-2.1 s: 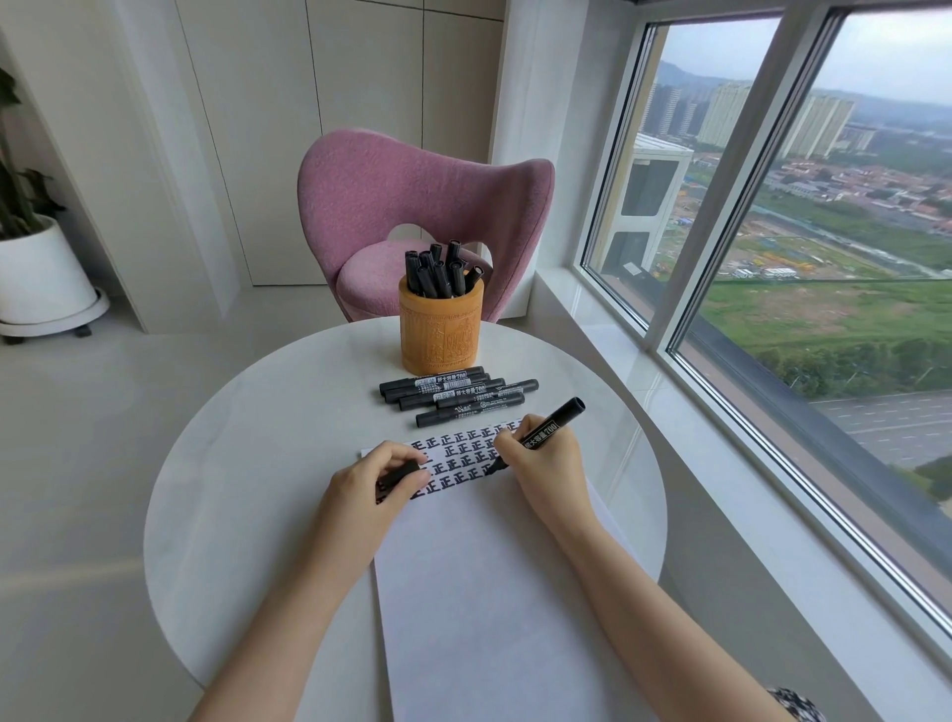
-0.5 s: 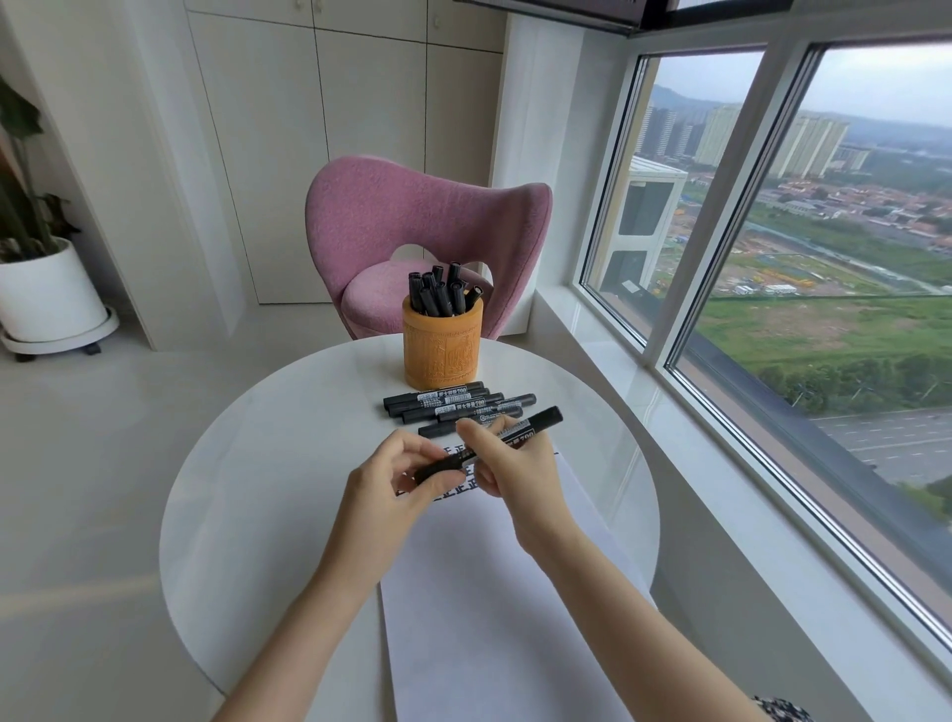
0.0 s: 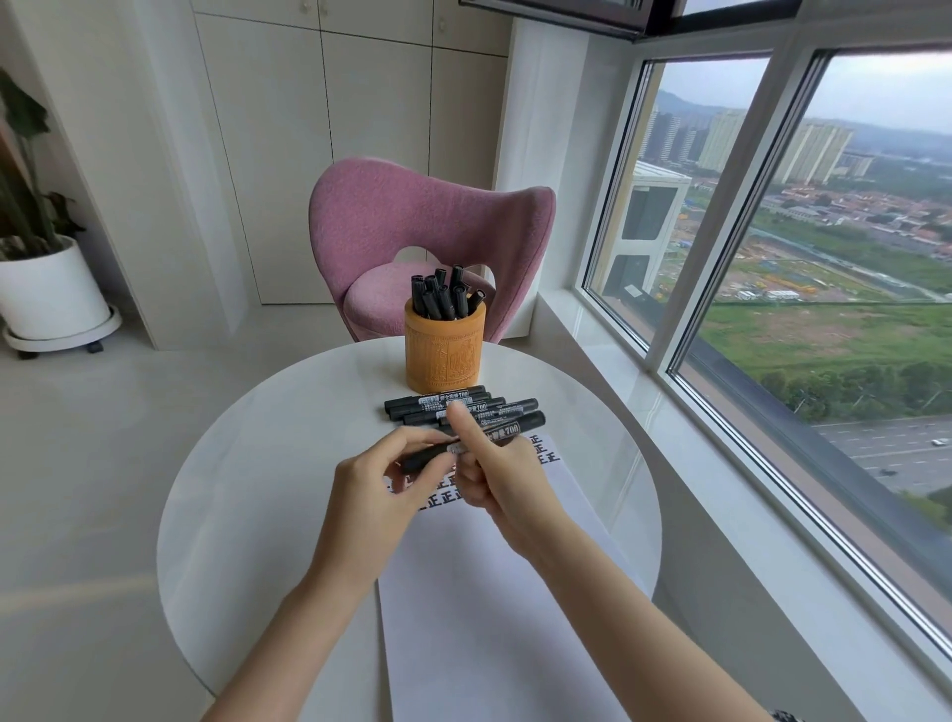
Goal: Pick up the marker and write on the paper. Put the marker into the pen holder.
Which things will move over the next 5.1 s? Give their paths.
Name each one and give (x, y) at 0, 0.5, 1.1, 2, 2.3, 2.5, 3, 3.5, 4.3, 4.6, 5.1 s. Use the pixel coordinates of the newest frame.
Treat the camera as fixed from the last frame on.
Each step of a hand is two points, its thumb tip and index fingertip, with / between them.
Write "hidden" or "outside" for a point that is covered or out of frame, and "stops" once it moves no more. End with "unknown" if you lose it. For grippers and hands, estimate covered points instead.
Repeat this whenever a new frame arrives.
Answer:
black marker: (476, 441) (443, 388) (502, 263) (474, 286) stops
black marker: (472, 425) (472, 425) (472, 425) (472, 425) (472, 425) (468, 425) (496, 427) (518, 440) (546, 426) (561, 437) (552, 447)
black marker cap: (419, 460) (422, 378) (530, 228) (476, 281) hidden hidden hidden hidden hidden hidden hidden
black marker cap: hidden hidden hidden hidden hidden hidden hidden (476, 461) (434, 467) (419, 466) (416, 484)
left hand: (451, 458)/(452, 442) (463, 381)/(449, 395) (431, 328)/(425, 300) (420, 322)/(415, 297) (434, 388)/(437, 379) (441, 433)/(439, 420) (451, 437)/(455, 429) (492, 458)/(494, 468) (469, 451)/(476, 447) (444, 470)/(434, 457) (442, 487)/(444, 476)
right hand: (445, 409)/(479, 456) (443, 406)/(452, 383) (519, 249)/(535, 209) (487, 293)/(480, 273) (501, 324)/(487, 309) (502, 373)/(483, 369) (488, 419)/(490, 455) (489, 433)/(512, 457) (527, 407)/(507, 421) (513, 414)/(526, 450) (522, 443)/(541, 459)

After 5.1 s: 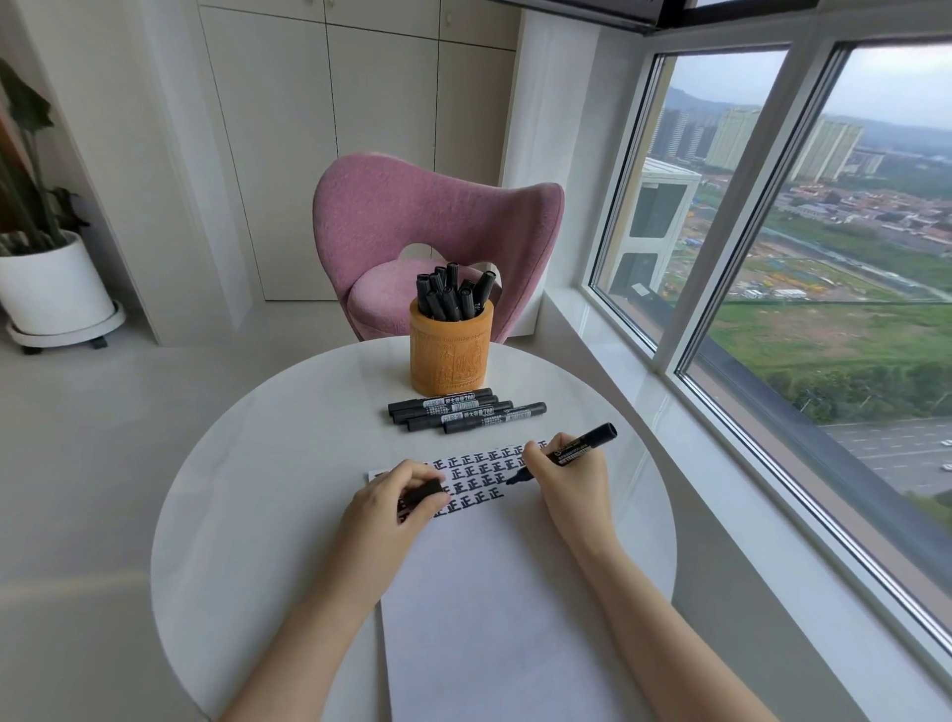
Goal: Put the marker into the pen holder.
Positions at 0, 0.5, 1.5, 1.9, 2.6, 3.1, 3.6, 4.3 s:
black marker cap: (421, 493) (419, 494) (419, 493) (418, 492) (419, 492) (417, 492) (419, 492) (432, 472)
left hand: (447, 496)/(449, 485) (445, 495)/(447, 485) (443, 494)/(446, 485) (442, 495)/(446, 486) (443, 495)/(446, 487) (442, 496)/(445, 485) (443, 496)/(447, 485) (454, 477)/(445, 459)
right hand: (531, 450)/(551, 468) (524, 450)/(544, 472) (529, 458)/(549, 470) (531, 456)/(551, 470) (525, 456)/(540, 473) (523, 457)/(540, 477) (534, 459)/(553, 470) (498, 423)/(533, 453)

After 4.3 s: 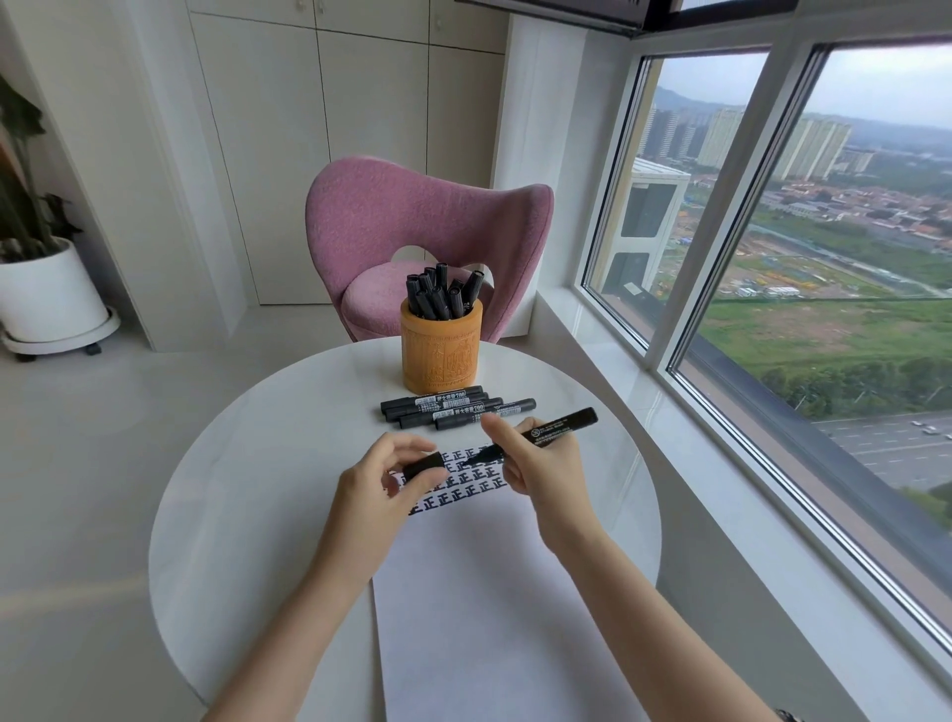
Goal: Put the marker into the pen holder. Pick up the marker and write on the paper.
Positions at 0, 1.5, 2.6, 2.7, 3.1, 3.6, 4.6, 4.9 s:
black marker: (533, 436) (466, 419) (464, 291) (471, 292) (471, 292) (471, 292) hidden hidden
black marker: (486, 412) hidden (482, 413) (481, 414) (480, 417) (507, 426) (557, 421) (565, 438)
black marker cap: (422, 466) (451, 380) hidden hidden hidden hidden hidden hidden
black marker cap: hidden hidden hidden hidden hidden (464, 445) (434, 463) (420, 477)
left hand: (444, 470)/(435, 453) (453, 400)/(447, 416) (431, 421)/(438, 406) (437, 421)/(444, 403) (457, 420)/(455, 402) (462, 444)/(467, 431) (456, 453)/(470, 450) (444, 477)/(436, 464)
right hand: (486, 417)/(520, 445) (456, 406)/(454, 373) (479, 292)/(471, 268) (485, 298)/(480, 265) (513, 372)/(497, 357) (484, 397)/(494, 427) (529, 404)/(510, 416) (516, 418)/(536, 451)

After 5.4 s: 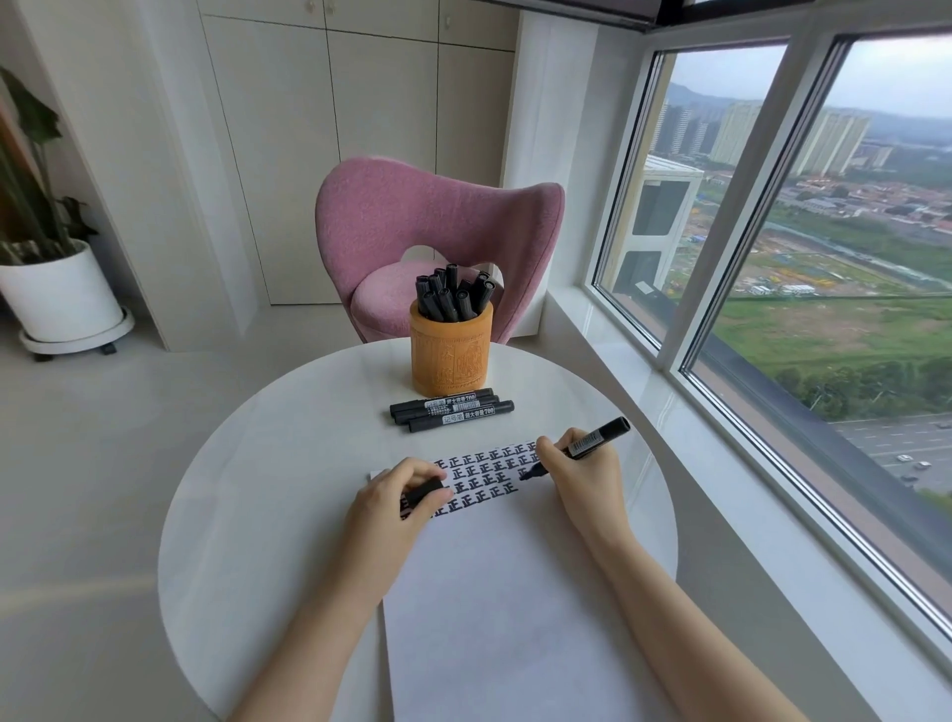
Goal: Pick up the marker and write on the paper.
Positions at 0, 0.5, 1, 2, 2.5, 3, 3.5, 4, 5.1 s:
black marker: (576, 448) (570, 451) (575, 450) (578, 451) (575, 452) (574, 453) (584, 450) (577, 439) (530, 450)
black marker cap: (422, 491) (421, 491) (421, 491) (421, 491) (421, 491) (420, 491) (420, 491) (432, 470) (465, 477)
left hand: (446, 491)/(447, 482) (447, 492)/(447, 483) (445, 493)/(446, 484) (445, 493)/(446, 485) (445, 492)/(446, 485) (445, 492)/(446, 484) (444, 493)/(445, 485) (457, 475)/(456, 456) (489, 483)/(477, 471)
right hand: (542, 446)/(555, 462) (537, 447)/(555, 472) (542, 447)/(559, 467) (544, 450)/(562, 468) (540, 453)/(558, 474) (540, 455)/(560, 475) (553, 451)/(574, 465) (530, 416)/(581, 446) (494, 432)/(525, 459)

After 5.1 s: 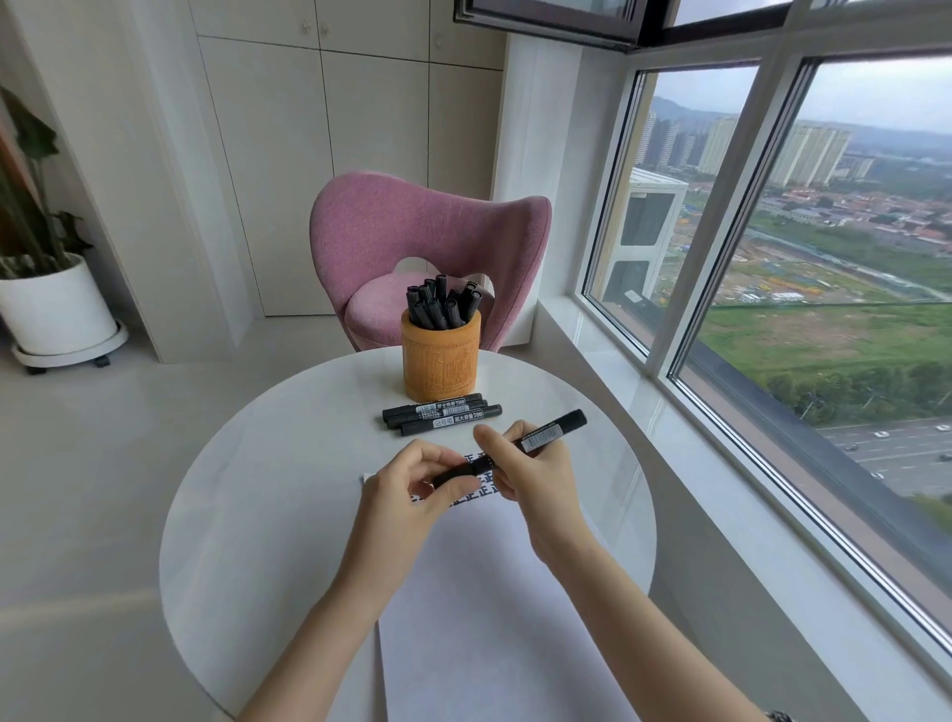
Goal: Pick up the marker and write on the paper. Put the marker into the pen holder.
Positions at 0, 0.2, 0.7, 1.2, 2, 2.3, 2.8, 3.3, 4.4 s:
black marker: (513, 448) (511, 450) (475, 439) (450, 418) (488, 275) (464, 284) (467, 277) (462, 290) (462, 284)
black marker cap: (452, 475) (453, 475) (425, 455) (461, 362) (504, 246) (463, 265) (478, 242) (463, 268) (461, 270)
left hand: (476, 480)/(464, 468) (477, 480)/(465, 473) (453, 453)/(446, 450) (449, 396)/(446, 423) (423, 428)/(426, 409) (430, 432)/(429, 416) (430, 433)/(431, 424) (432, 433)/(431, 424) (444, 302)/(441, 280)
right hand: (480, 432)/(509, 457) (473, 440)/(502, 461) (465, 419)/(474, 484) (447, 428)/(453, 409) (497, 263)/(511, 232) (467, 280)/(467, 254) (476, 256)/(486, 238) (463, 281)/(471, 257) (470, 286)/(473, 263)

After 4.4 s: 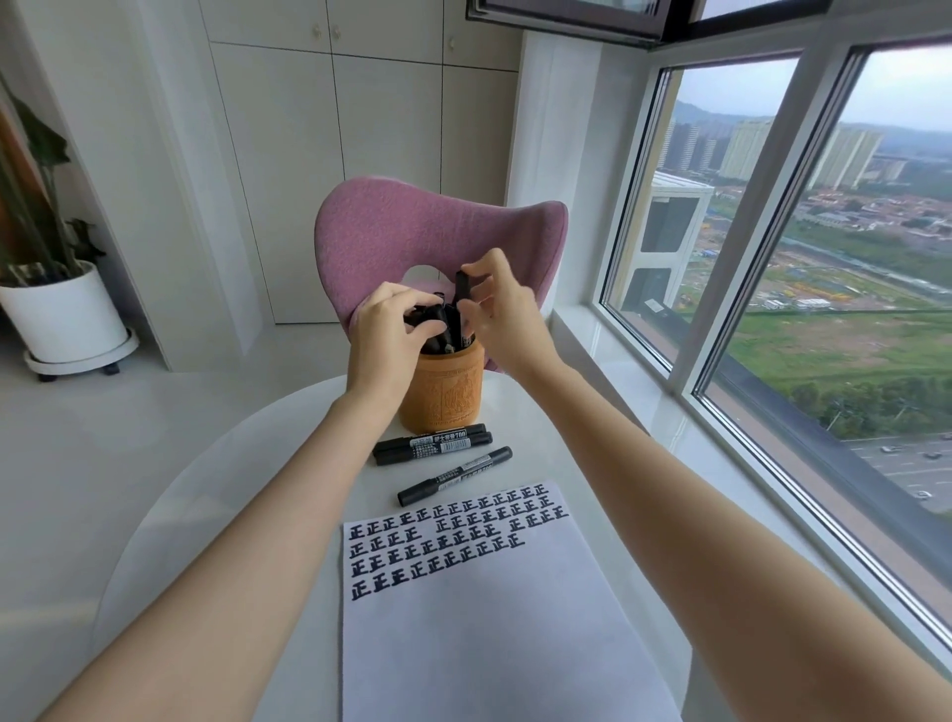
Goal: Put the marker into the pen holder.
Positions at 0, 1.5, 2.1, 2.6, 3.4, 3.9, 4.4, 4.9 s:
black marker: (455, 475) (456, 442) (495, 485) (559, 470) (597, 495) (589, 497) stops
black marker cap: hidden hidden (438, 526) (391, 537) (374, 554) stops
left hand: (442, 322)/(440, 297) (425, 455)/(425, 450) (475, 504)/(462, 538) (413, 527)/(426, 523) (401, 554)/(398, 543) stops
right hand: (472, 304)/(475, 277) (487, 420)/(486, 457) (471, 471)/(499, 494) (550, 447)/(518, 464) (547, 484)/(574, 514) (547, 495)/(562, 518) stops

